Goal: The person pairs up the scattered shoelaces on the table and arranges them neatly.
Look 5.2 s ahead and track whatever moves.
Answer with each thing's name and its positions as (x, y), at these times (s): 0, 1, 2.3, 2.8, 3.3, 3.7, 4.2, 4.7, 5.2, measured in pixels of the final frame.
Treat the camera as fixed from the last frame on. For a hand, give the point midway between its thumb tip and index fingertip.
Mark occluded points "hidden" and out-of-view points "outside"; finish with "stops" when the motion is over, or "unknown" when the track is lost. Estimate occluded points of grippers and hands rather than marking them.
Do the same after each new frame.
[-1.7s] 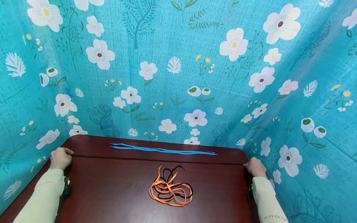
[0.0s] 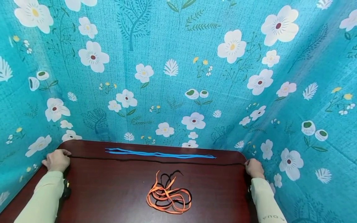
black shoelace: (173, 191) (173, 191) (173, 191) (173, 191) (168, 189) (169, 189) (170, 189) (168, 190) (163, 192)
left hand: (69, 158) (68, 157) (152, 168) (159, 171) (163, 175) (169, 178) (174, 180) (172, 176) (164, 172)
right hand: (250, 166) (247, 166) (175, 172) (175, 179) (179, 181) (177, 178) (177, 175) (187, 169) (202, 163)

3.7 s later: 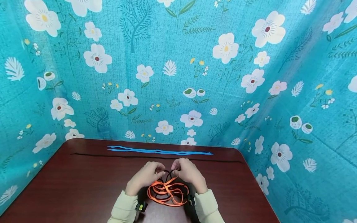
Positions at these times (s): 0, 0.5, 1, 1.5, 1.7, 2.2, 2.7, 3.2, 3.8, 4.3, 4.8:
black shoelace: (168, 181) (170, 180) (168, 180) (164, 181) (158, 180) (146, 178) (133, 170) (140, 154) (147, 151) (152, 150) (158, 151)
left hand: (168, 172) (173, 173) (172, 169) (164, 165) (161, 163) (151, 160) (143, 157) (133, 154) (124, 149) (115, 148) (107, 147)
right hand: (176, 172) (176, 168) (186, 162) (200, 156) (204, 154) (217, 151) (225, 150) (235, 150) (243, 151) (249, 153) (253, 155)

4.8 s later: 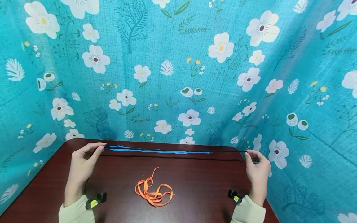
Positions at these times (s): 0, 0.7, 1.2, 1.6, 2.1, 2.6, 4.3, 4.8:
black shoelace: (155, 149) (161, 152) (166, 155) (167, 156) (166, 155) (164, 156) (156, 167) (156, 167)
left hand: (105, 146) (92, 145) (77, 147) (75, 148) (73, 147) (75, 150) (66, 160) unknown
right hand: (250, 153) (259, 157) (269, 162) (272, 163) (269, 160) (261, 159) (251, 171) (250, 172)

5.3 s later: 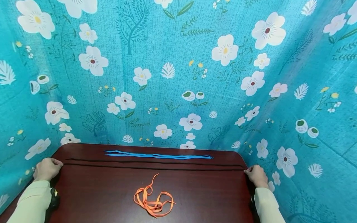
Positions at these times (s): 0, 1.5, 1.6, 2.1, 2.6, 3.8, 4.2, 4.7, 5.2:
orange shoelace: (155, 203) (155, 203) (155, 203) (155, 203) (155, 203) (167, 198) (174, 186) (174, 162) (168, 156)
left hand: (62, 166) (67, 158) (69, 156) (112, 156) (147, 172) (168, 182) (161, 163) (135, 150) (121, 147)
right hand: (251, 174) (250, 164) (246, 160) (202, 162) (169, 186) (167, 181) (175, 176) (189, 170) (202, 164)

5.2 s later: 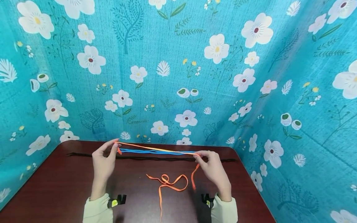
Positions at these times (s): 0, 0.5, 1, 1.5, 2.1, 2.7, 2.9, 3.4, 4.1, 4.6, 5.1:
orange shoelace: (164, 151) (156, 151) (153, 162) (121, 183) (122, 183) (126, 182) (134, 180) (145, 171) (153, 164) (159, 166) (161, 173)
left hand: (119, 142) (105, 142) (98, 143) (92, 146) (96, 145) (93, 146) (93, 146) (96, 147) (99, 153) (106, 163) (106, 169)
right hand: (196, 157) (209, 156) (210, 167) (204, 166) (171, 187) (178, 176) (187, 171) (203, 166) (217, 166) (225, 170) (225, 171)

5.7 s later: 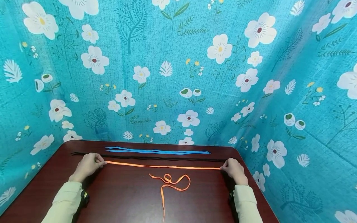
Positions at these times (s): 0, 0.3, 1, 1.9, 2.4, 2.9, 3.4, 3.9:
orange shoelace: (162, 167) (162, 168) (161, 159) stops
left hand: (107, 164) (106, 165) (107, 158) (106, 158) (105, 159) (126, 165) (147, 167) (169, 173)
right hand: (227, 170) (226, 171) (223, 164) (223, 164) (224, 165) (207, 170) (190, 180) (179, 178)

